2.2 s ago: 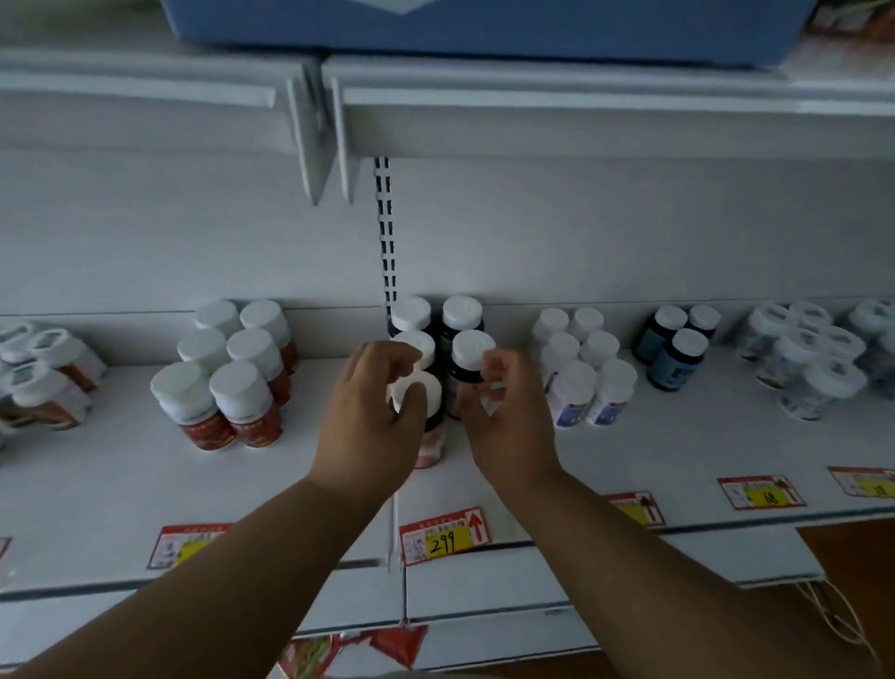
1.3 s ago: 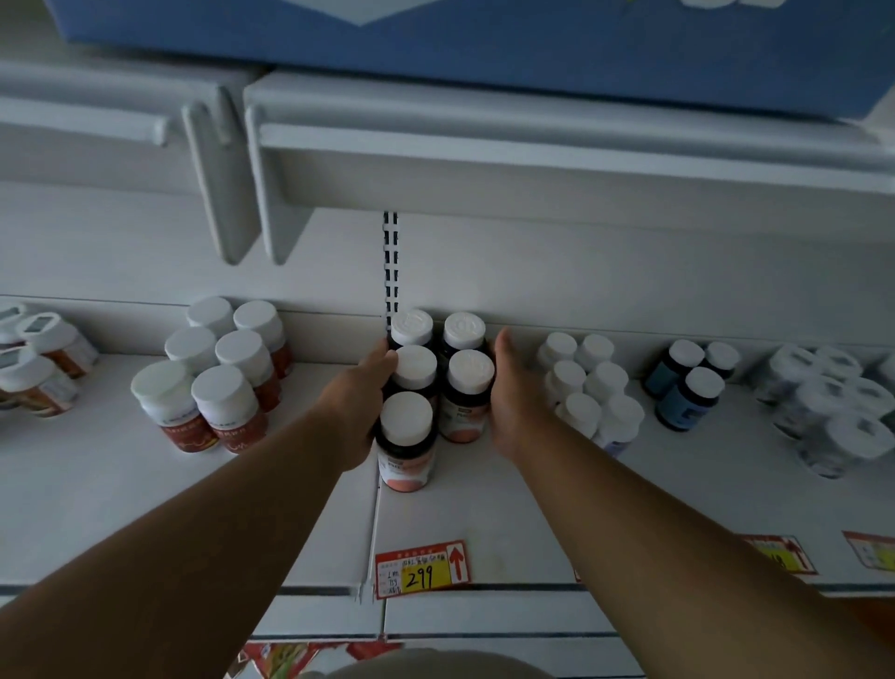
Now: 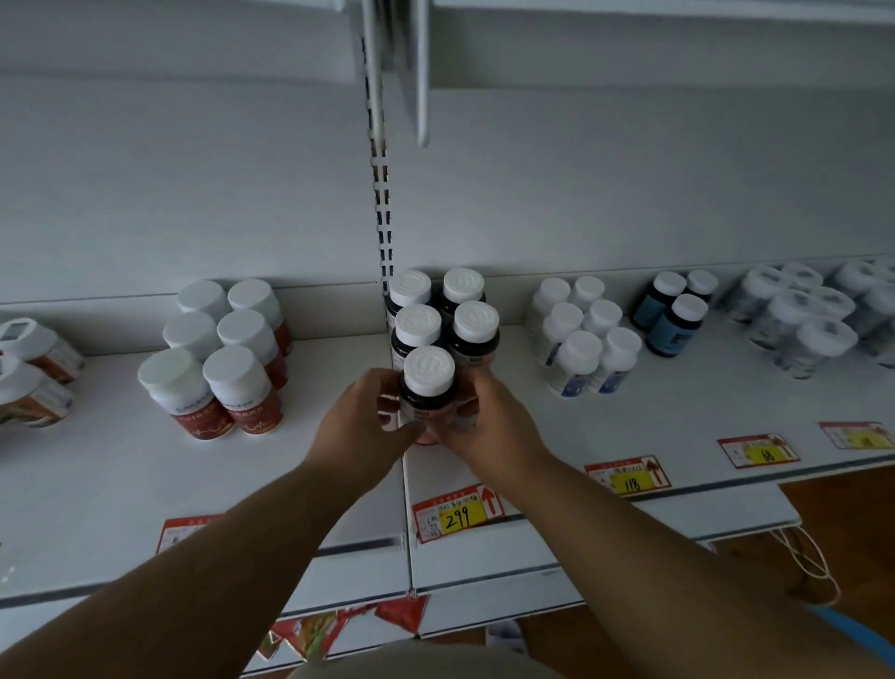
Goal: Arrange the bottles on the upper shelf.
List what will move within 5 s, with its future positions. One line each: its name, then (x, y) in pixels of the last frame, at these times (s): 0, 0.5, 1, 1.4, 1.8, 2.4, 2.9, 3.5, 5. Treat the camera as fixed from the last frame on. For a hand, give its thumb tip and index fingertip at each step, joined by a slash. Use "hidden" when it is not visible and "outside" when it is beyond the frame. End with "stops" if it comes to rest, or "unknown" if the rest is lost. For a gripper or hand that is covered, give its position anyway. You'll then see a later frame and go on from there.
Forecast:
white bottle with red label: (185, 395) (185, 395) (185, 395) (185, 395) (185, 395) (189, 394) (187, 395) (209, 393) (200, 389)
white bottle with red label: (245, 389) (245, 389) (245, 389) (245, 389) (245, 389) (240, 389) (235, 390) (270, 388) (251, 387)
left hand: (423, 426)/(409, 382) (418, 422)/(407, 378) (395, 479)/(370, 434) (270, 490)/(249, 449) (133, 432)/(102, 386) (189, 413)/(177, 373) (162, 393)/(163, 366) (175, 320)/(224, 335) (198, 430)/(164, 395)
right hand: (423, 424)/(441, 384) (409, 423)/(439, 385) (408, 482)/(425, 452) (308, 462)/(331, 438) (218, 405)/(256, 384) (230, 405)/(257, 361) (246, 367)/(283, 349) (292, 310)/(256, 331) (241, 425)/(283, 398)

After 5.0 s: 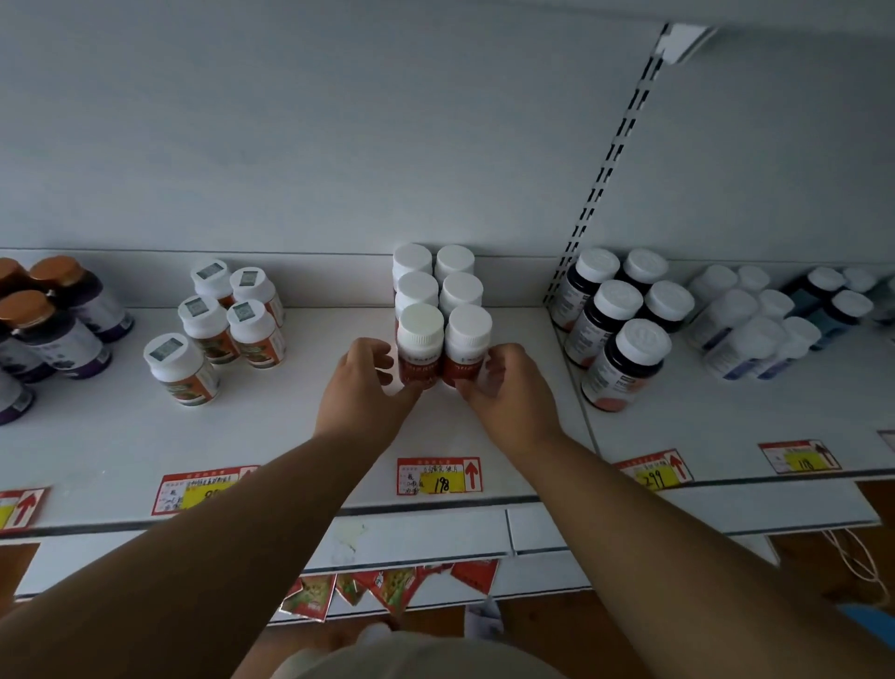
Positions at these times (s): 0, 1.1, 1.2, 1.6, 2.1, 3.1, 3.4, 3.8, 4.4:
small white bottle with orange label and cap sticker: (256, 333) (256, 333) (256, 333) (250, 326) (255, 323) (249, 325) (250, 322) (251, 318) (240, 313)
small white bottle with orange label and cap sticker: (208, 329) (208, 329) (208, 329) (208, 329) (208, 329) (207, 313) stops
left hand: (426, 381)/(387, 347) (214, 439)/(201, 399) (165, 422)/(157, 386) (188, 382)/(162, 343) (196, 376)/(188, 335) (192, 308)/(202, 286) (192, 305)/(197, 310) (194, 304)/(201, 309) (177, 375)/(174, 359)
right hand: (455, 381)/(486, 359) (241, 424)/(264, 382) (204, 409)/(227, 369) (233, 346)/(265, 320) (229, 345)/(267, 319) (253, 290)/(270, 282) (239, 341)/(277, 306) (249, 337)/(272, 310) (184, 381)/(210, 349)

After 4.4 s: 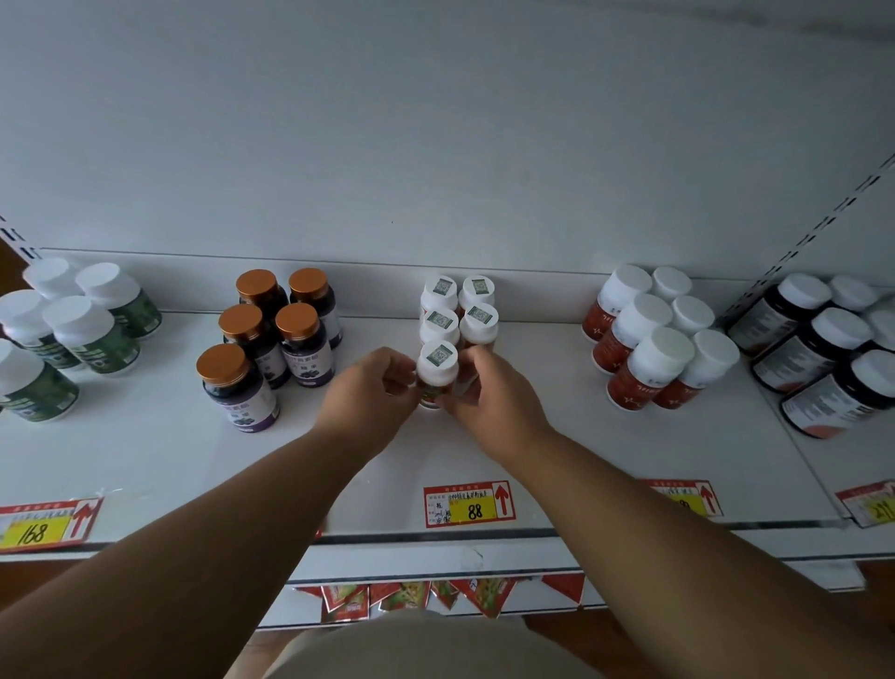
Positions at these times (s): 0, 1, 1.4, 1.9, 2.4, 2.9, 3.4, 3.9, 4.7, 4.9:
left hand: (419, 389)/(414, 372) (447, 387)/(414, 337) (448, 386)/(423, 340) (439, 386)/(424, 364) (424, 400)/(411, 366) (434, 434)/(409, 384) (422, 420)/(429, 372) (418, 432)/(420, 388) (199, 356)/(208, 315) (166, 342)/(179, 316)
right hand: (434, 395)/(450, 364) (461, 382)/(470, 367) (482, 357)/(500, 347) (454, 388)/(462, 375) (456, 389)/(470, 374) (463, 421)/(473, 374) (457, 416)/(461, 368) (467, 418)/(470, 376) (303, 371)/(317, 332) (297, 355)/(317, 326)

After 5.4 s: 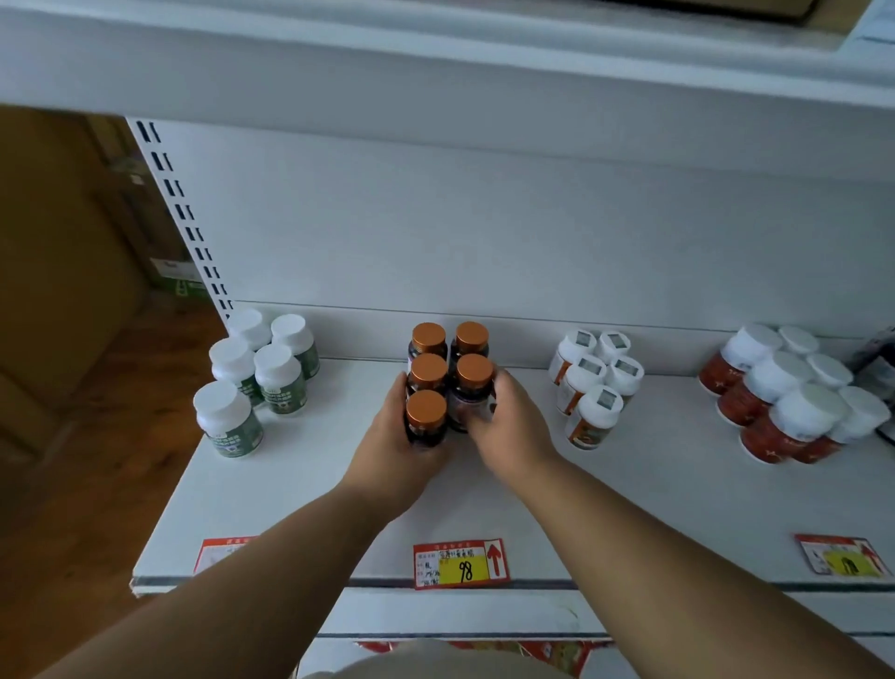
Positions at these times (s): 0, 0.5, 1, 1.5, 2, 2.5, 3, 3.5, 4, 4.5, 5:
dark bottle with orange cap: (425, 420) (430, 395) (419, 401) stops
dark bottle with orange cap: (471, 389) (472, 379) (467, 377) (463, 369) stops
dark bottle with orange cap: (427, 377) (429, 356) (424, 359) (418, 362) stops
left hand: (447, 444)/(444, 381) (453, 417)/(446, 358) (441, 426)/(433, 367) (442, 439)/(409, 374) (407, 435)/(399, 409) (411, 436)/(394, 403) (400, 490)/(384, 455) (232, 453)/(231, 427) (189, 386)/(197, 352) (234, 391)/(234, 353) (230, 386)/(230, 330)
right hand: (452, 397)/(464, 368) (453, 386)/(462, 363) (453, 386)/(466, 368) (461, 396)/(488, 370) (428, 431)/(437, 411) (429, 428)/(441, 419) (418, 479)/(428, 449) (276, 447)/(293, 427) (281, 401)/(316, 370) (272, 383)/(292, 367) (277, 372)/(297, 340)

